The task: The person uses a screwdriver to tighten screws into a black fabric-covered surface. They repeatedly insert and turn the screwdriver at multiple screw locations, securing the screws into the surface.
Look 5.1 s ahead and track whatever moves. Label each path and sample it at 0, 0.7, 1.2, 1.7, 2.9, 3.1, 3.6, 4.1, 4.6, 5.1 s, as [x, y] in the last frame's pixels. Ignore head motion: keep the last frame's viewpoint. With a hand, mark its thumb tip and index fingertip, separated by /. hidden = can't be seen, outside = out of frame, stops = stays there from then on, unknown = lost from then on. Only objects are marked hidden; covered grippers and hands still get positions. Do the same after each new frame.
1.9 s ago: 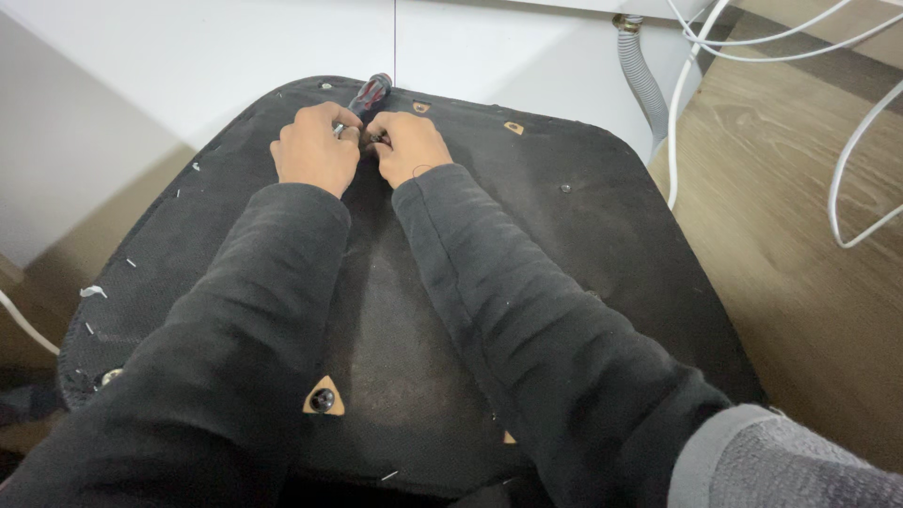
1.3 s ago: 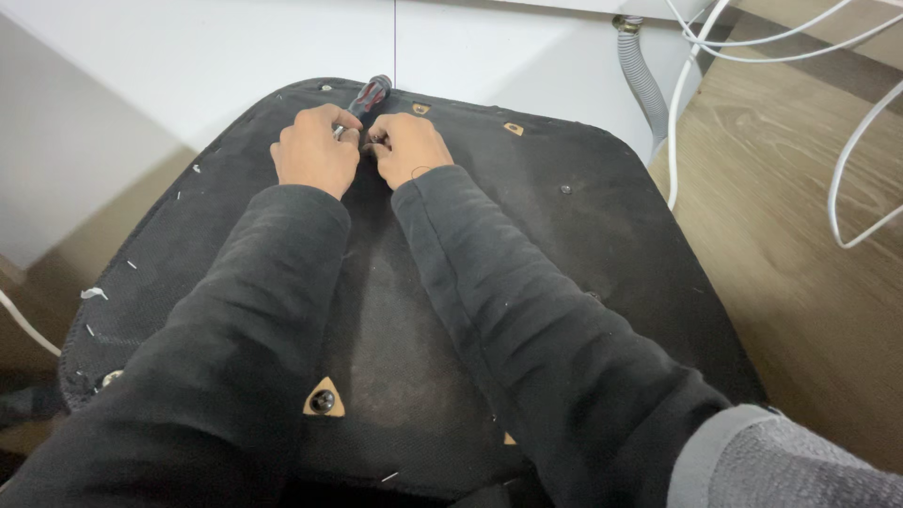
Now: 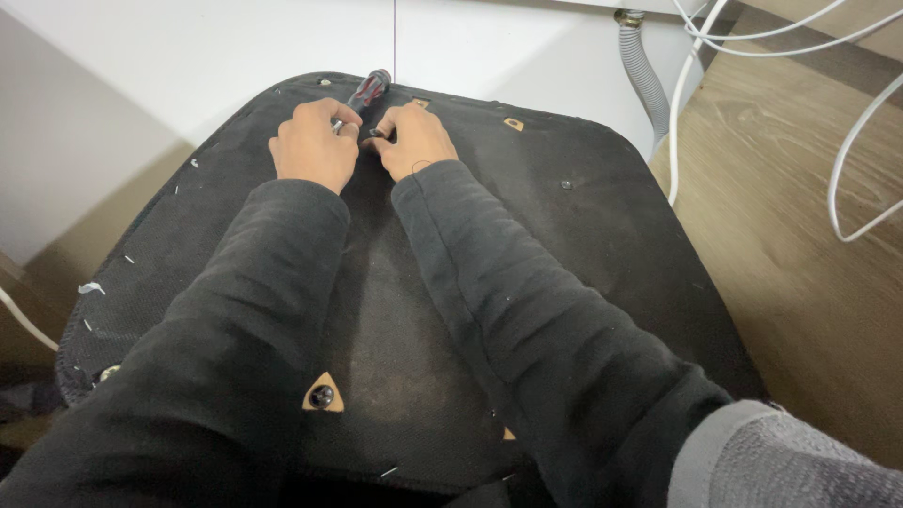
right hand: [378, 142]/[383, 141] [371, 140]/[368, 131] [373, 142]/[367, 133] [374, 142]/[371, 137] [372, 148]/[383, 145] [370, 143]/[364, 136] [371, 143]/[366, 137] [372, 144]/[368, 130] [373, 142]/[372, 130] [374, 141]/[369, 136]

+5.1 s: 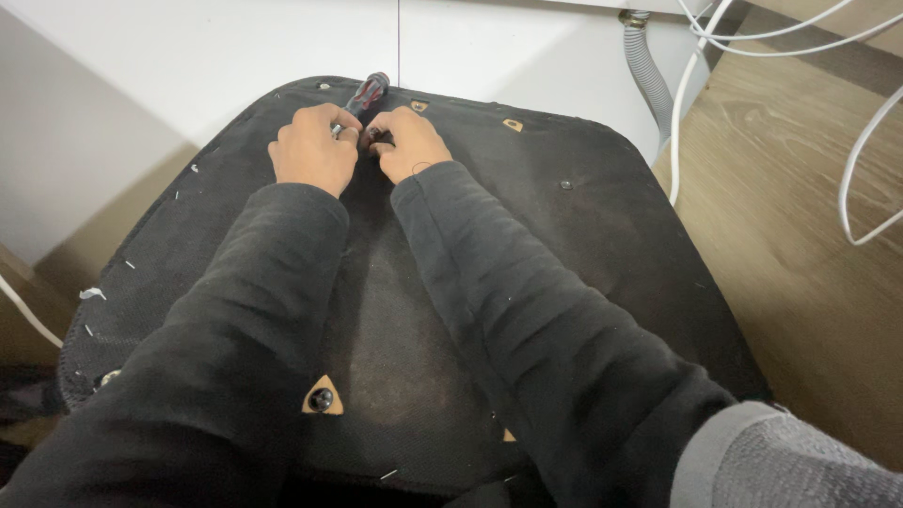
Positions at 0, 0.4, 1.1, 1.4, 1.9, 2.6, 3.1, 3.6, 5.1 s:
left hand: [347, 132]/[354, 132] [349, 133]/[354, 133] [339, 140]/[350, 136] [357, 159]/[357, 146] [366, 150]/[356, 145] [359, 150]/[361, 141] [372, 148]/[365, 141] [359, 151]/[364, 146] [374, 152]/[364, 143]
right hand: [374, 143]/[369, 139] [376, 143]/[378, 136] [376, 144]/[372, 115] [377, 143]/[374, 106] [377, 142]/[372, 132] [369, 135]/[375, 110] [374, 128]/[365, 113] [366, 124]/[369, 113] [374, 120]/[370, 121]

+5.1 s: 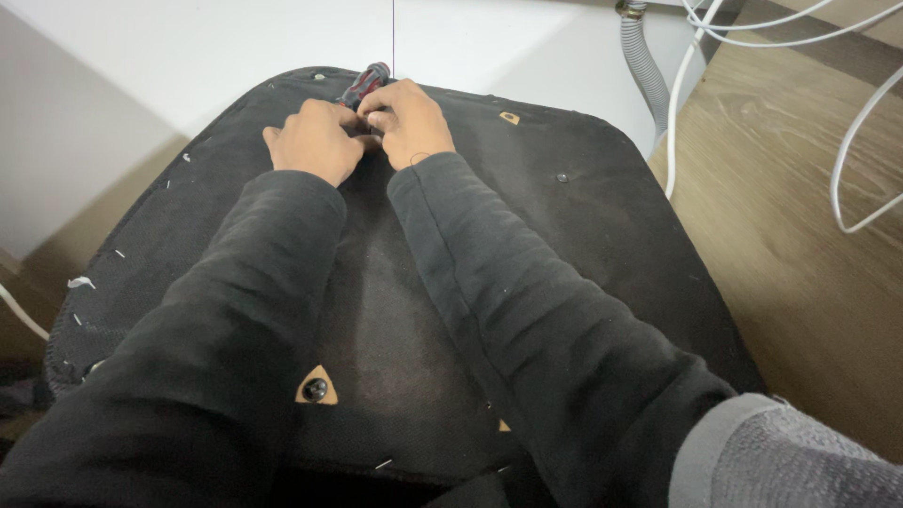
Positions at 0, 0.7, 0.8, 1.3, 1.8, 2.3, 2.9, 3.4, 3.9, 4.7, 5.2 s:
black screw: [365, 123] [364, 122] hidden hidden hidden [362, 119] [362, 119] [363, 117] [372, 122] [351, 121] [356, 164]
left hand: [371, 142]/[360, 133] [361, 137]/[358, 132] [352, 133]/[351, 132] [352, 135]/[349, 133] [350, 134]/[350, 131] [356, 133]/[354, 134] [348, 135]/[353, 129] [364, 137]/[359, 134] [317, 81]/[321, 64] [288, 46]/[299, 62] [327, 86]/[338, 82]
right hand: [370, 110]/[366, 111] [364, 112]/[361, 111] [357, 119]/[371, 113] [354, 119]/[368, 113] [354, 120]/[366, 113] [359, 114]/[364, 98] [360, 111]/[357, 99] [369, 99]/[362, 95] [381, 110]/[367, 116] [336, 132]/[332, 110] [380, 106]/[379, 106]

